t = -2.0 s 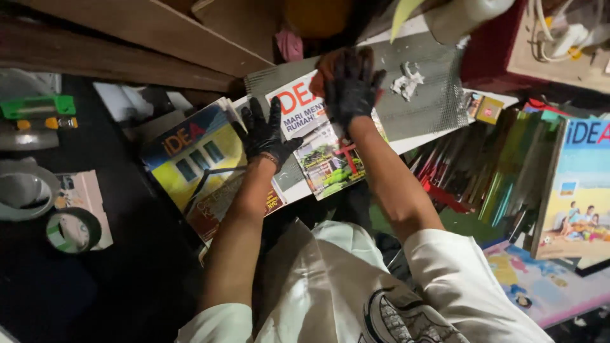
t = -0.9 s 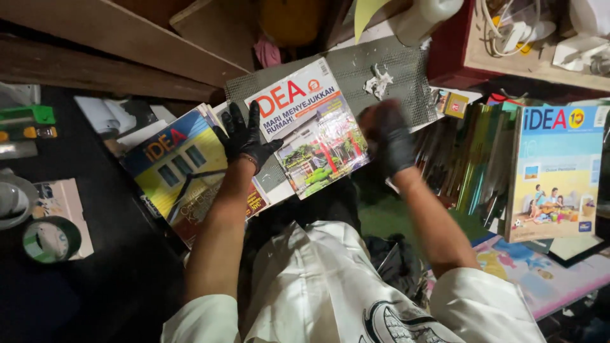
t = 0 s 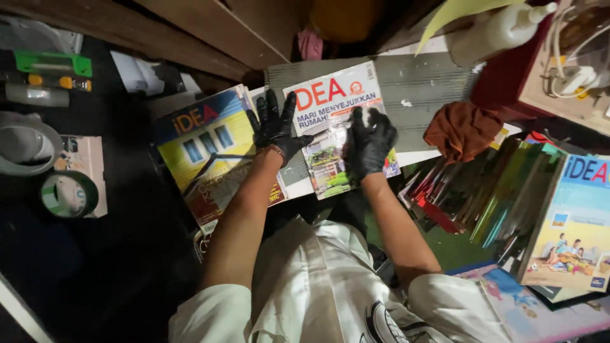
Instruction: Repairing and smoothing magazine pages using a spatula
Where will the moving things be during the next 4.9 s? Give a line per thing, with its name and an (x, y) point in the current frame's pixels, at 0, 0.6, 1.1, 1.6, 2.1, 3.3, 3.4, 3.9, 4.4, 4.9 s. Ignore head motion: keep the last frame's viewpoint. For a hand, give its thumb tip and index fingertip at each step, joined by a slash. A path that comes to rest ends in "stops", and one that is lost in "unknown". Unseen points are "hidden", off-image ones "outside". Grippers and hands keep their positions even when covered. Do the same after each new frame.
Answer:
crumpled white tissue: (365, 117) hidden hidden (301, 94) (301, 100) hidden hidden hidden hidden hidden
left hand: (311, 141)/(292, 94) (306, 131)/(281, 92) (304, 133)/(278, 93) (311, 144)/(291, 97) (309, 144)/(289, 99) (299, 111)/(267, 92) (296, 117)/(277, 98) (311, 148)/(294, 102) (325, 179)/(315, 131) (320, 181)/(315, 132)
right hand: (351, 131)/(357, 111) (300, 134)/(303, 124) (293, 118)/(297, 112) (309, 90)/(320, 99) (305, 111)/(308, 100) (312, 160)/(298, 145) (319, 182)/(306, 170) (317, 173)/(310, 164) (333, 200)/(331, 189) (370, 180)/(383, 183)

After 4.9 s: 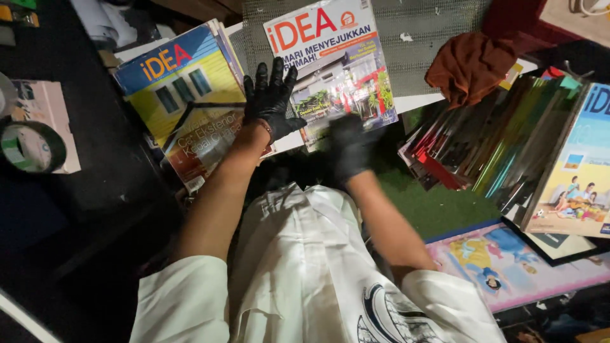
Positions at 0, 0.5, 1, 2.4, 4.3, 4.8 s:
right hand: (356, 124)/(370, 127) (326, 115)/(327, 105) (323, 104)/(331, 88) (351, 80)/(355, 70) (331, 51)/(330, 34) (306, 50)/(305, 42)

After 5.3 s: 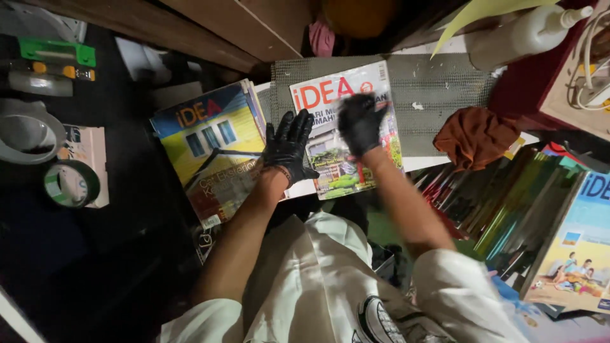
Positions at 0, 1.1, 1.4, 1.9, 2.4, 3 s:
white iDEA magazine with red title: (348, 129) (343, 130) (359, 129) (361, 126) (362, 124) (357, 124)
left hand: (315, 175)/(310, 116) (355, 105)/(365, 74) (354, 145)/(362, 103) (335, 170)/(332, 117) (335, 168)/(334, 115) (334, 166)/(334, 111)
right hand: (343, 112)/(345, 95) (404, 165)/(398, 154) (389, 167)/(391, 162) (346, 148)/(353, 139) (344, 157)/(350, 150) (414, 141)/(425, 142)

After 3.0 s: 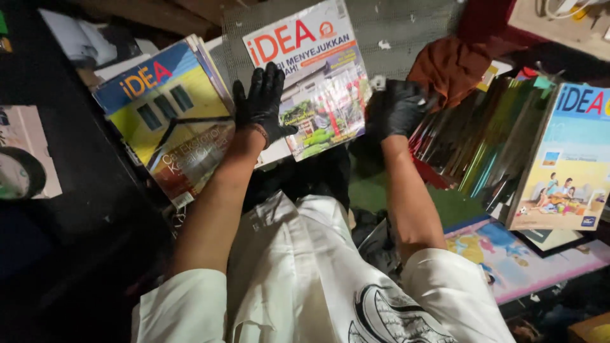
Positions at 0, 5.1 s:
crumpled white tissue: (378, 84) (304, 87)
left hand: (293, 128)/(281, 68) (272, 85)/(258, 55)
right hand: (372, 88)/(385, 87) (287, 119)/(279, 108)

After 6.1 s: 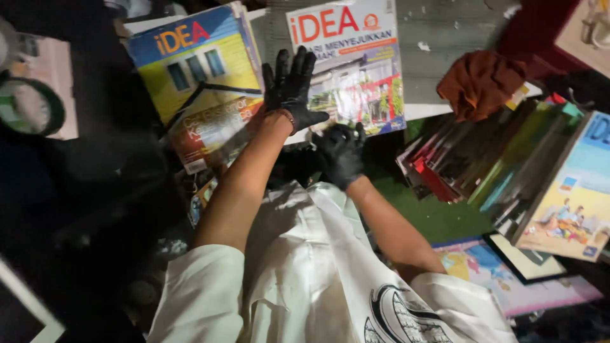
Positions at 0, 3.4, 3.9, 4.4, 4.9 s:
left hand: (325, 113)/(311, 53) (318, 117)/(306, 54) (317, 116)/(305, 57) (320, 97)/(311, 48) (288, 64)/(297, 30)
right hand: (328, 141)/(332, 131) (382, 0)/(392, 8) (302, 45)/(299, 25) (361, 27)/(364, 28) (349, 23)/(345, 29)

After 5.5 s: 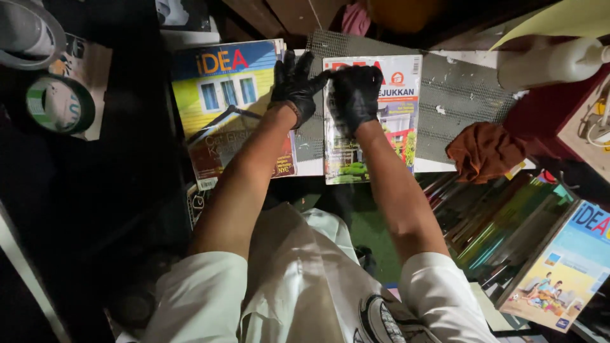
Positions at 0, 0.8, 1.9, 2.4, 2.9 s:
left hand: (327, 77)/(310, 54) (326, 92)/(325, 74) (333, 116)/(327, 69) (336, 118)/(336, 76) (338, 135)/(347, 100)
right hand: (337, 83)/(340, 78) (330, 127)/(330, 117) (358, 129)/(362, 134) (348, 151)/(350, 139) (351, 149)/(352, 130)

